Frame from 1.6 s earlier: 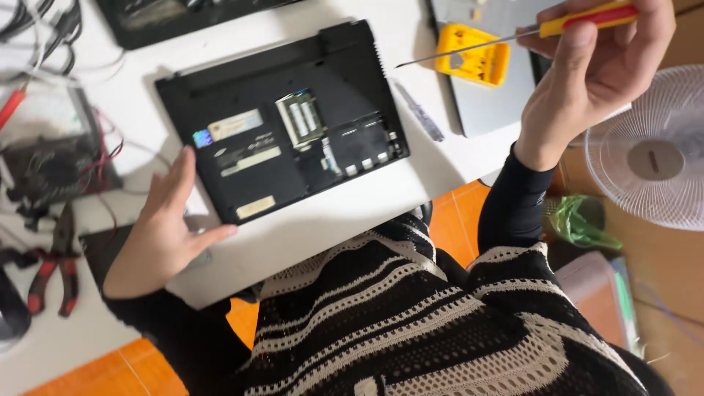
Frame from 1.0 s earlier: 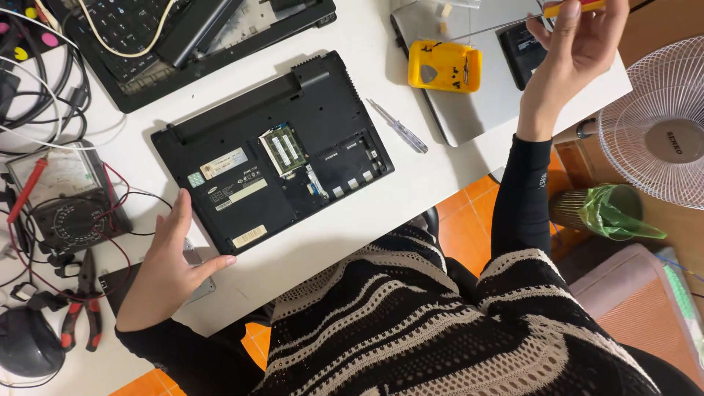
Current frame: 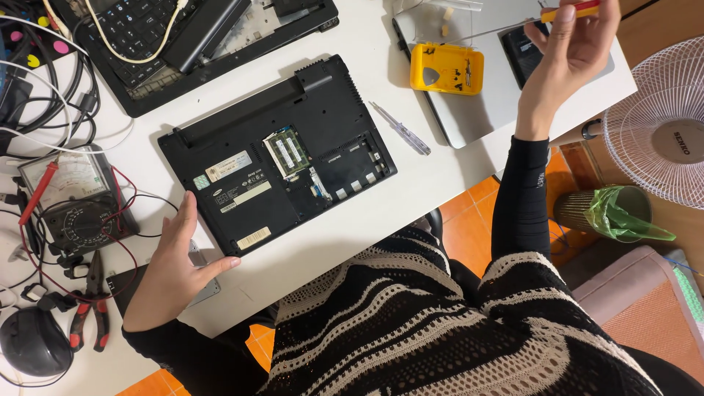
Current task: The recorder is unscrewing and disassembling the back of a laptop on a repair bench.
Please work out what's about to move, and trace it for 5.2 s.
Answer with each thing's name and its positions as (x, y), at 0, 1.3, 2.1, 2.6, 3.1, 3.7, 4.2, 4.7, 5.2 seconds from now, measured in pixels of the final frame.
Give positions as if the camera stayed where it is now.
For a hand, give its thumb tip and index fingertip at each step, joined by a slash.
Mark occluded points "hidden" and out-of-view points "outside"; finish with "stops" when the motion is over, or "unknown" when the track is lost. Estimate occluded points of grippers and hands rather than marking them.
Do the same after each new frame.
red and yellow screwdriver: (543, 15) (324, 218) (245, 249) (246, 259) (261, 254) (251, 251) (390, 153) (517, 102) (496, 69)
left hand: (239, 260)/(186, 192) (268, 237)/(246, 225) (261, 243)/(243, 228) (262, 246)/(242, 231) (260, 246)/(242, 231) (261, 247)/(243, 233) (262, 248)/(242, 235) (267, 254)/(248, 243) (268, 254)/(252, 246)
right hand: (568, 16)/outside (348, 228)/(354, 200) (273, 265)/(259, 255) (250, 280)/(233, 272) (259, 268)/(237, 254) (257, 265)/(251, 244) (412, 170)/(409, 145) (566, 124)/(545, 104) (547, 73)/(579, 52)

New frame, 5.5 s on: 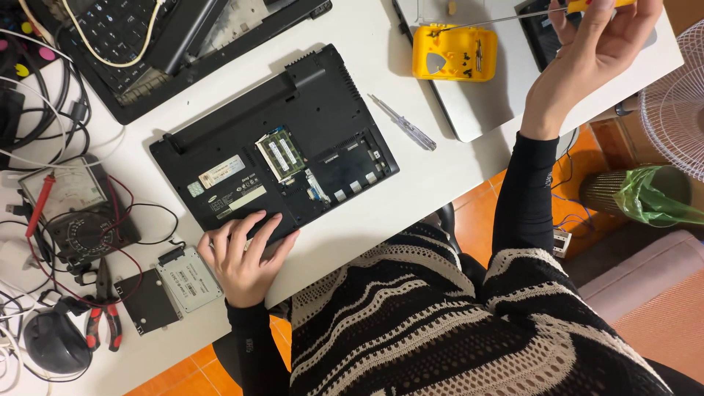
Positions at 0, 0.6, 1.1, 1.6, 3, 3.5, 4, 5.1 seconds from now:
red and yellow screwdriver: (565, 9) (559, 13) (557, 13) (554, 15) (496, 134) (505, 125) (516, 98) (473, 67)
left hand: (292, 228)/(276, 219) (292, 230)/(276, 221) (292, 229)/(276, 220) (292, 230)/(274, 222) (289, 226)/(258, 211) (289, 231)/(259, 225) (289, 217)/(229, 152) (307, 164)/(245, 80)
right hand: (606, 3)/outside (599, 8)/outside (593, 12)/outside (589, 13)/outside (527, 136)/(506, 127) (550, 133)/(522, 119) (549, 98)/(530, 91) (499, 61)/(489, 53)

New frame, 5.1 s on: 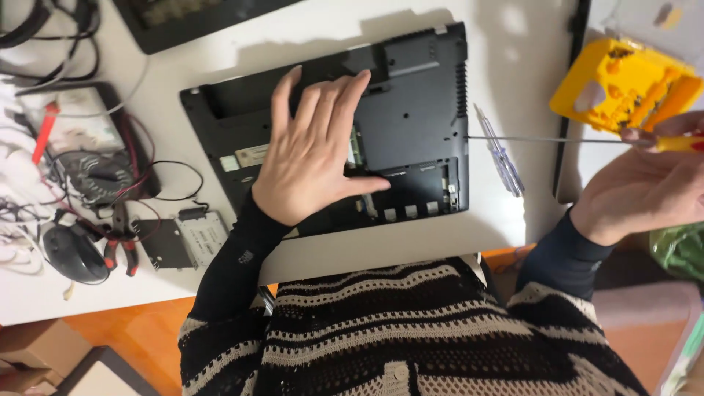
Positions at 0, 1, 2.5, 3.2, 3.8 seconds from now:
red and yellow screwdriver: (656, 143) (450, 137) (345, 188) (361, 171) (372, 192)
left hand: (390, 188)/(356, 73) (362, 180)/(295, 94) (361, 200)/(311, 120) (357, 189)/(302, 110) (357, 186)/(300, 108)
right hand: (703, 159)/(692, 135) (479, 165)/(514, 134) (334, 186)/(314, 182) (364, 164)/(332, 150) (373, 229)/(349, 190)

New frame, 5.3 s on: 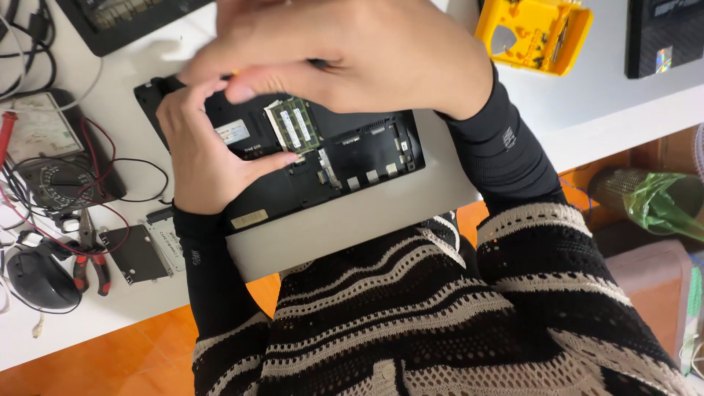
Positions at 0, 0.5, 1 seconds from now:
red and yellow screwdriver: (234, 78) (257, 68) (271, 61)
left hand: (293, 153)/(218, 87) (181, 111)/(97, 56) (29, 140)/(60, 102)

